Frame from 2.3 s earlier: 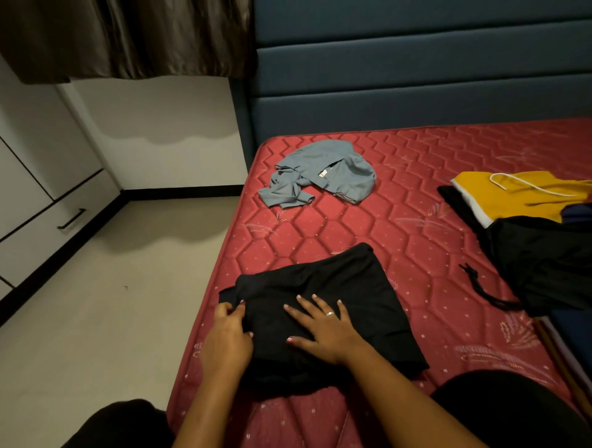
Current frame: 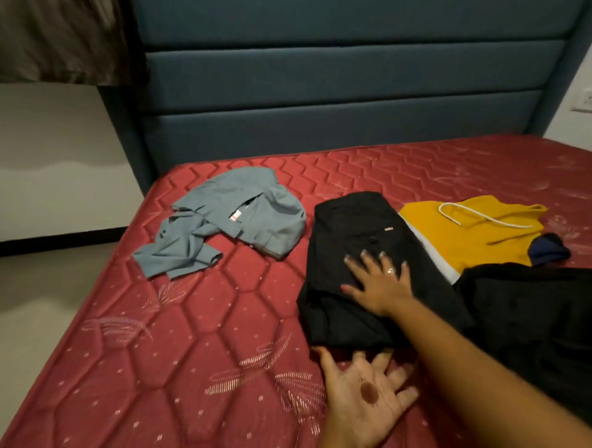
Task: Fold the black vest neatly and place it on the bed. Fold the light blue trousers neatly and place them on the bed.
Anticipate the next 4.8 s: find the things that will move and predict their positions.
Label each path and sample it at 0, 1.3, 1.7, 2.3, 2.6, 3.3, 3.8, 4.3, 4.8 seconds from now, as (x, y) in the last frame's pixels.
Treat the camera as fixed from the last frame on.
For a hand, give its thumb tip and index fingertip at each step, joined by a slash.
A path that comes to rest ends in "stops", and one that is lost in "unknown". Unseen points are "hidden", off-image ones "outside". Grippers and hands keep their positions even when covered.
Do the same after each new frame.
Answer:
light blue trousers: (227, 214) (214, 218) (208, 277) outside hidden outside outside outside outside
left hand: (317, 337)/(374, 328) (180, 321)/(180, 296) (176, 445)/(165, 387) outside unknown
right hand: (344, 280)/(351, 252) (261, 271)/(262, 269) (190, 410)/(197, 397) unknown

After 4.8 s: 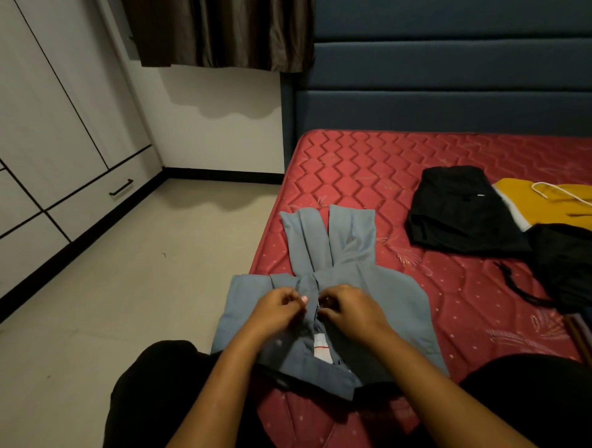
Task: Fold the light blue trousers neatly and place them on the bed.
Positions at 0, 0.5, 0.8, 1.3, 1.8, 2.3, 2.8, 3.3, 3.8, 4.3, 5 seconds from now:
left hand: (305, 295)/(301, 306) (320, 277)/(315, 302) (324, 277)/(320, 301) (314, 265)/(305, 280) (294, 256)/(289, 274) (300, 321)/(320, 292) (308, 299)/(306, 315) (312, 296)/(312, 300) (318, 291)/(326, 283) (311, 302)/(327, 283) (303, 310)/(319, 308)
right hand: (318, 308)/(318, 297) (327, 316)/(324, 303) (328, 303)/(326, 291) (322, 296)/(321, 297) (327, 324)/(326, 325) (322, 333)/(321, 313) (339, 336)/(333, 317) (331, 312)/(321, 307) (331, 308)/(328, 302) (328, 305)/(327, 301) (323, 313)/(330, 309)

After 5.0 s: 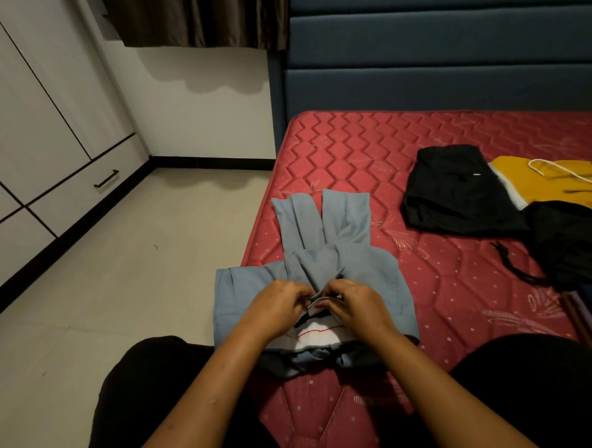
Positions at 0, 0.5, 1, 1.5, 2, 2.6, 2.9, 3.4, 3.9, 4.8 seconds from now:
right hand: (318, 302)/(325, 298) (327, 293)/(330, 289) (325, 293)/(323, 288) (323, 296)/(322, 289) (320, 301)/(322, 296) (319, 306)/(322, 301) (318, 302)/(321, 299) (318, 300)/(323, 298) (318, 303)/(315, 295) (320, 296)/(322, 293)

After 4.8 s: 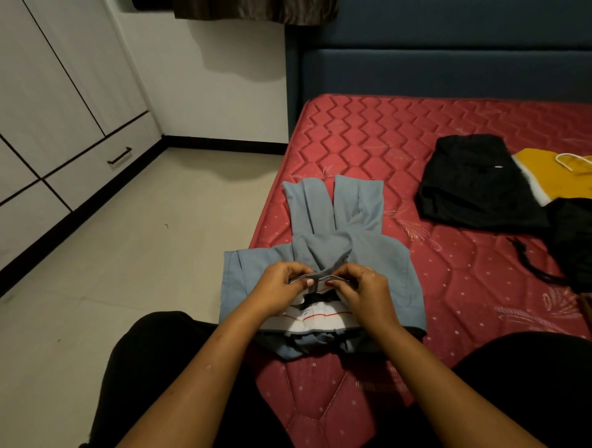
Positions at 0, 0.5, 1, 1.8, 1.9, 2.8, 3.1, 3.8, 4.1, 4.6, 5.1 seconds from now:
left hand: (311, 280)/(320, 278) (314, 282)/(322, 280) (317, 284)/(325, 279) (312, 282)/(322, 281) (308, 278)/(319, 278) (323, 282)/(324, 290) (319, 281)/(319, 288) (313, 296)/(318, 293) (305, 296)/(317, 286) (303, 295)/(319, 291) (308, 291)/(322, 286)
right hand: (328, 282)/(330, 279) (328, 293)/(330, 288) (326, 290)/(333, 286) (329, 291)/(329, 286) (329, 299)/(325, 294) (328, 290)/(329, 285) (332, 291)/(327, 282) (335, 292)/(329, 286) (328, 293)/(327, 286) (328, 298)/(328, 280) (330, 298)/(326, 293)

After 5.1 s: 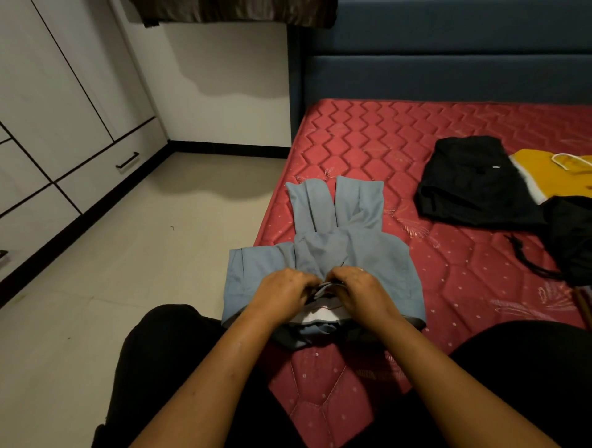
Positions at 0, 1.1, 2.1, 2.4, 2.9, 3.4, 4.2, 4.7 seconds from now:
light blue trousers: (328, 256) (324, 257) (325, 258) (324, 257) (325, 254) (326, 251) (320, 257) outside
left hand: (311, 283)/(324, 279) (326, 284)/(326, 281) (311, 284)/(327, 277) (310, 273)/(323, 270) (308, 279)/(316, 269) (290, 264)/(296, 261) (244, 184)/(252, 186) outside
right hand: (332, 290)/(328, 285) (343, 289)/(336, 284) (344, 286)/(334, 271) (343, 283)/(330, 272) (337, 278)/(331, 267) (336, 269)/(331, 265) (409, 174)/(397, 169) outside

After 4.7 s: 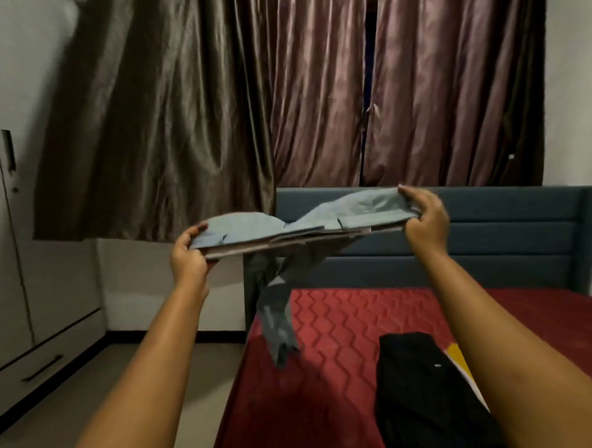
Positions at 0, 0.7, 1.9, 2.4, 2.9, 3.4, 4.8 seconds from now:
light blue trousers: (296, 236) outside outside outside outside outside outside
left hand: (200, 254)/(209, 240) outside outside outside outside outside outside
right hand: (414, 234)/(399, 207) outside outside outside outside outside outside

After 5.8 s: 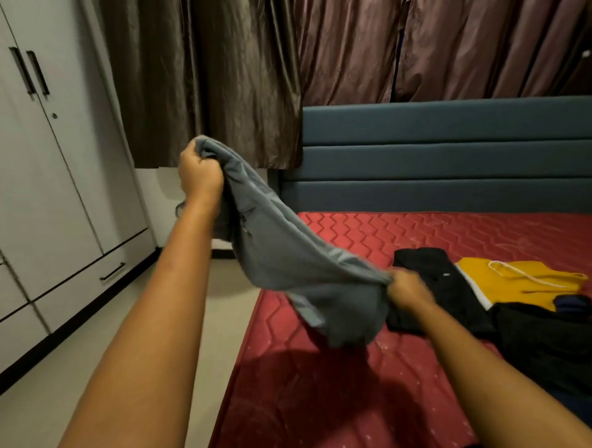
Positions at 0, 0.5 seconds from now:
light blue trousers: (296, 259) (340, 303)
left hand: (202, 158)/(214, 143) (216, 297)/(223, 301)
right hand: (397, 276)/(391, 270) (451, 326)/(439, 312)

